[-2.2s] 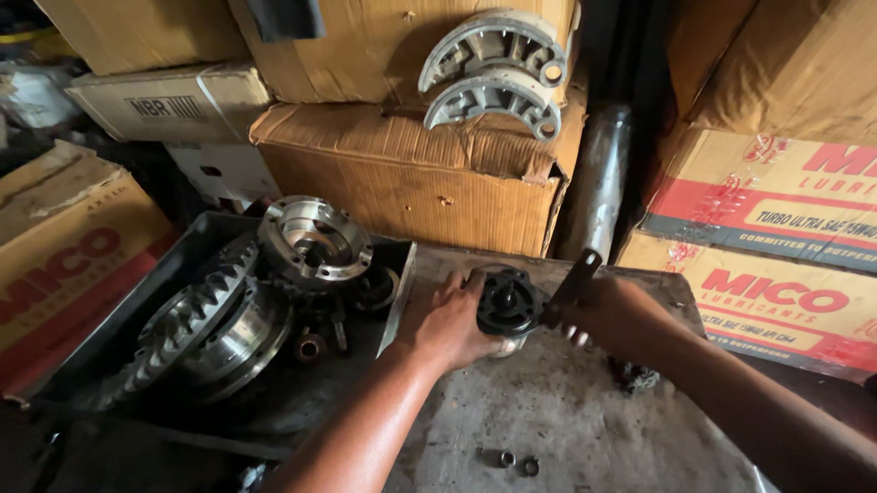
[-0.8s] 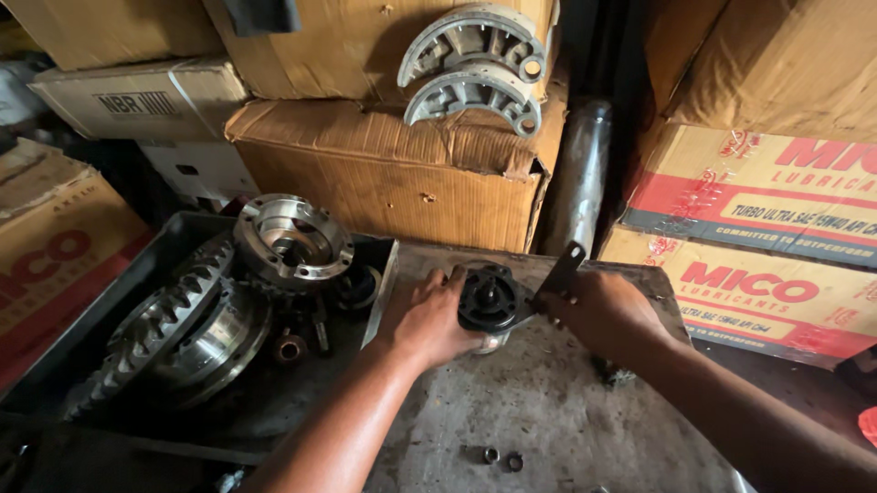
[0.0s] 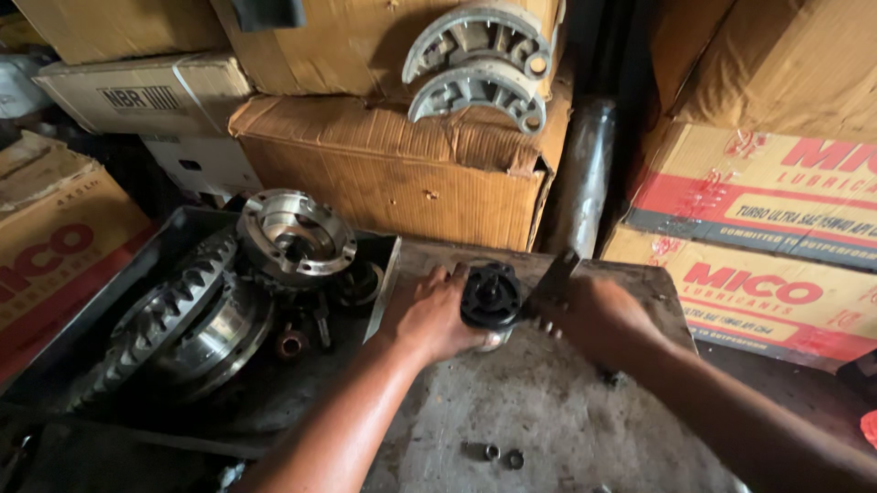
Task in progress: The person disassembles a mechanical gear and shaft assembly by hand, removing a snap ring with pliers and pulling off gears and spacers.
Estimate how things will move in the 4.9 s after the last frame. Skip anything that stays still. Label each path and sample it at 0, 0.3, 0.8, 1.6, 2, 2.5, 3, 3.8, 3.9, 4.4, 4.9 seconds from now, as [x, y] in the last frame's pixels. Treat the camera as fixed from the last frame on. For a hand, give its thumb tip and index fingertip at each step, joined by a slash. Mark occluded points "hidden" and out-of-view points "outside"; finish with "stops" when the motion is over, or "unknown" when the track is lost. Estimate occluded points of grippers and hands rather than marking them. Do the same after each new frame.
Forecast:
black gear pump housing with shaft: [491, 303] [492, 302] [496, 300] [502, 300] [500, 299] [500, 301] [501, 302] [504, 304] [500, 303] [505, 303] [510, 307]
flat dark metal scraper: [548, 288] [555, 281] [550, 281] [561, 266] [559, 282] [560, 279] [560, 278] [557, 291] [559, 282] [563, 263] [571, 275]
left hand: [502, 340]/[464, 260] [499, 341]/[465, 259] [508, 334]/[466, 263] [512, 332]/[478, 270] [512, 330]/[484, 266] [508, 338]/[476, 261] [501, 339]/[472, 265] [501, 342]/[476, 270] [506, 336]/[477, 260] [512, 344]/[483, 268] [508, 345]/[485, 272]
right hand: [537, 305]/[539, 309] [536, 304]/[539, 315] [541, 302]/[551, 312] [544, 294]/[557, 298] [549, 303]/[553, 303] [548, 301]/[554, 316] [548, 301]/[549, 308] [542, 311]/[551, 314] [544, 307]/[555, 315] [553, 285]/[563, 277] [555, 289]/[571, 291]

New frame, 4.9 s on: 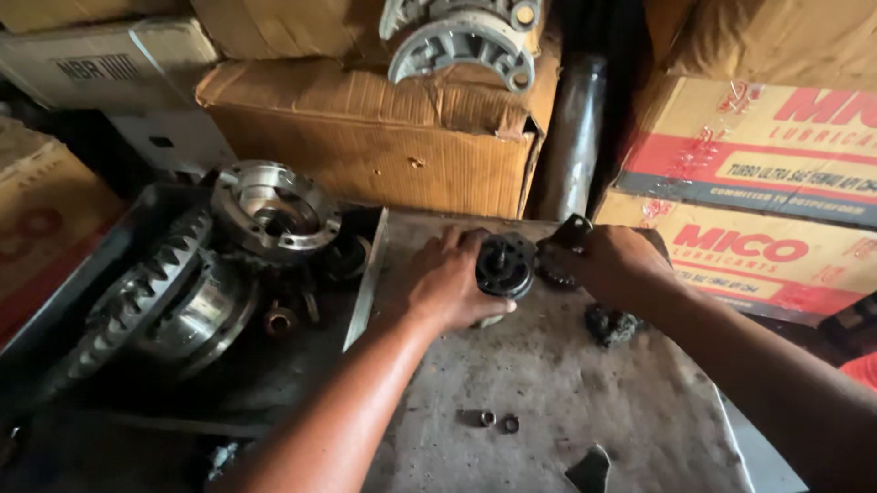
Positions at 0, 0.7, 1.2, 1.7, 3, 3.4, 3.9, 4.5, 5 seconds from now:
black gear pump housing with shaft: [503, 271] [498, 271] [495, 270] [494, 270] [497, 271] [491, 272] [491, 276] [484, 273] [483, 276]
flat dark metal scraper: [565, 237] [551, 248] [531, 273] [559, 249] [556, 233] [536, 233] [512, 255] [501, 254] [505, 243]
left hand: [501, 310]/[477, 236] [499, 306]/[470, 222] [492, 318]/[469, 228] [489, 315]/[464, 230] [489, 316]/[457, 238] [490, 315]/[459, 232] [493, 317]/[465, 240] [489, 318]/[456, 239] [479, 327]/[458, 231]
right hand: [549, 252]/[565, 253] [544, 269]/[550, 270] [517, 294]/[529, 289] [537, 268]/[545, 274] [543, 251]/[548, 249] [518, 257]/[529, 260] [505, 274]/[521, 264] [494, 272]/[509, 265] [490, 267]/[505, 270]

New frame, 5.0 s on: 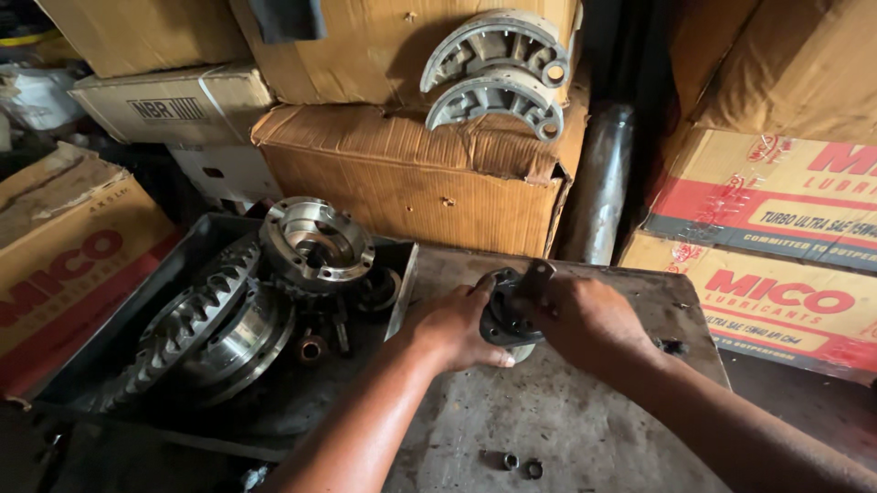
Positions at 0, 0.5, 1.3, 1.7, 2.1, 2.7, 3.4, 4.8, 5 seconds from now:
flat dark metal scraper: [530, 285] [532, 287] [632, 328] [613, 253] [591, 253] [590, 245] [582, 236] [593, 236] [592, 230]
dark greasy rag wad: [636, 376] [636, 376] [636, 376] [582, 308] [536, 267] [544, 266] [541, 276] [536, 267] [533, 265]
left hand: [504, 368]/[484, 271] [505, 365]/[485, 274] [522, 330]/[502, 264] [584, 299]/[547, 246] [526, 245]/[518, 247] [531, 261]/[529, 261] [558, 272]/[553, 303] [539, 272]/[532, 261] [540, 273]/[541, 265]
right hand: [516, 308]/[530, 311] [522, 308]/[542, 308] [637, 357]/[644, 349] [610, 273]/[591, 286] [592, 263]/[566, 265] [586, 247]/[561, 263] [584, 237]/[561, 251] [588, 238]/[560, 256] [591, 230]/[564, 250]

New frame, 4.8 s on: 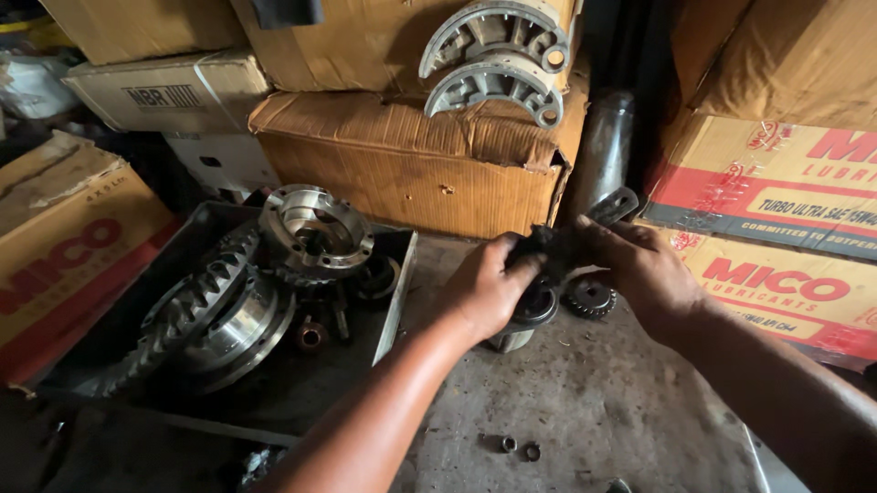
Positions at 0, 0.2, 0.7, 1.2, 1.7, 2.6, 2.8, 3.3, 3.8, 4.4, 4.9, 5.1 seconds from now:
black gear pump housing with shaft: [525, 312] [525, 312] [525, 312] [514, 308] [514, 305] [512, 308] [514, 306] [512, 297] stops
flat dark metal scraper: [598, 222] [597, 217] [561, 261] [539, 272] [539, 273] [541, 283] [549, 278] [513, 311] [516, 327] [494, 317] [525, 333] [509, 319]
dark greasy rag wad: [541, 251] [539, 248] [483, 230] [492, 263] [487, 281] [488, 287] [488, 289] [479, 280] [467, 274] [463, 275] [460, 273] [468, 276]
left hand: [542, 258]/[535, 248] [543, 259]/[544, 252] [497, 224]/[477, 226] [494, 275]/[483, 255] [493, 294]/[479, 273] [490, 307]/[476, 297] [487, 306]/[473, 303] [483, 299]/[479, 273] [475, 289]/[458, 270] [471, 291]/[454, 275] [469, 289]/[452, 275] [476, 291]/[461, 276]
right hand: [592, 224]/[563, 242] [595, 216]/[568, 236] [554, 283]/[548, 282] [542, 289]/[541, 277] [535, 292]/[533, 282] [542, 298]/[531, 288] [556, 292]/[554, 287] [504, 324]/[494, 310] [529, 338]/[493, 317] [522, 329]/[487, 304] [520, 340]/[503, 326] [508, 330]/[494, 312]

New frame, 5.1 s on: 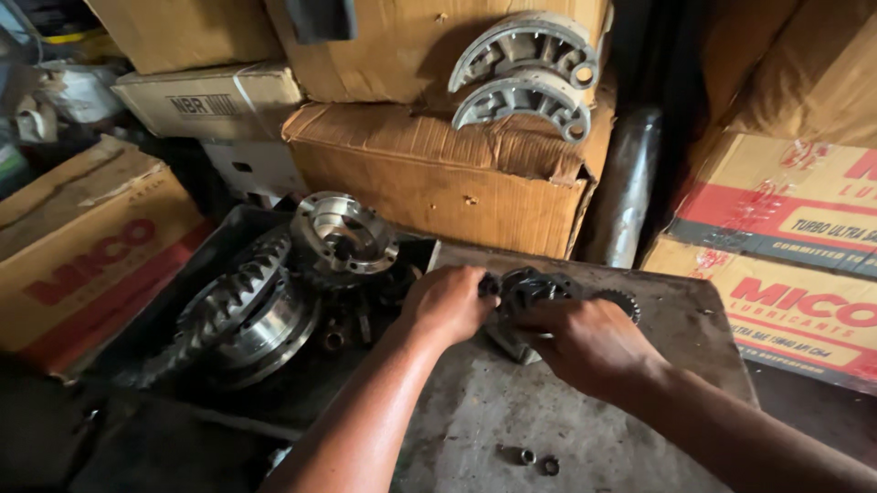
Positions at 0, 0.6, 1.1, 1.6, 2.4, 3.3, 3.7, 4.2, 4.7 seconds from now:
flat dark metal scraper: [529, 330] [538, 333] [545, 307] [545, 306] [544, 305] [576, 286] [578, 290] [595, 288] [581, 285]
dark greasy rag wad: [488, 286] [482, 288] [484, 296] [485, 295] [484, 293] [488, 282] [485, 265] [514, 291] [505, 291]
left hand: [496, 301]/[481, 286] [489, 308]/[473, 295] [488, 313]/[471, 293] [489, 312]/[474, 294] [491, 309]/[473, 295] [493, 290]/[488, 275] [499, 270]/[479, 253] [515, 302]/[513, 270] [510, 301]/[508, 271]
right hand: [527, 341]/[513, 323] [534, 338]/[521, 319] [544, 323]/[564, 331] [538, 328]/[569, 340] [536, 331]/[564, 337] [570, 310]/[573, 301] [571, 307]/[570, 299] [580, 307]/[590, 303] [580, 303]/[577, 293]

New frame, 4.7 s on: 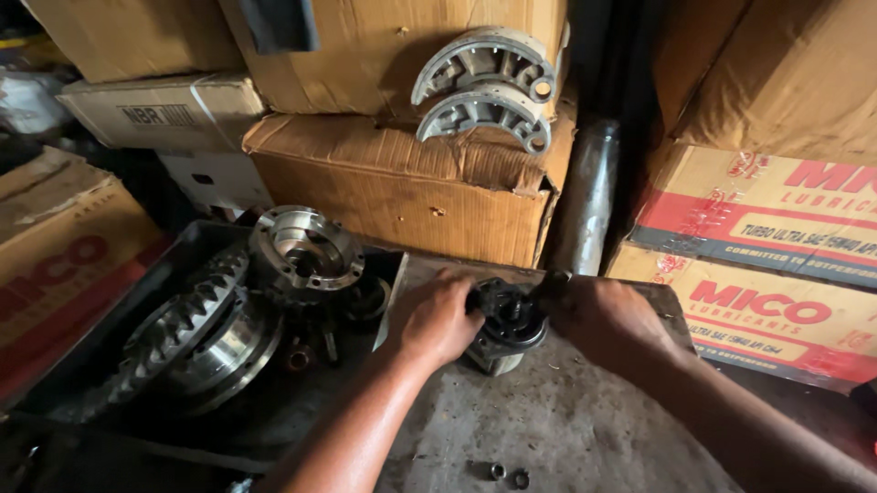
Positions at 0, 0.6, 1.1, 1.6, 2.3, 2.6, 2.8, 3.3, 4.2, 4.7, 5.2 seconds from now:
right hand: [548, 310]/[545, 301] [537, 312]/[542, 306] [544, 307]/[549, 302] [553, 307]/[556, 304] [531, 326]/[532, 311] [525, 325]/[530, 315] [531, 318]/[539, 307] [557, 309]/[566, 302] [547, 306]/[546, 297] [558, 304]/[564, 294] [551, 314]/[554, 306]

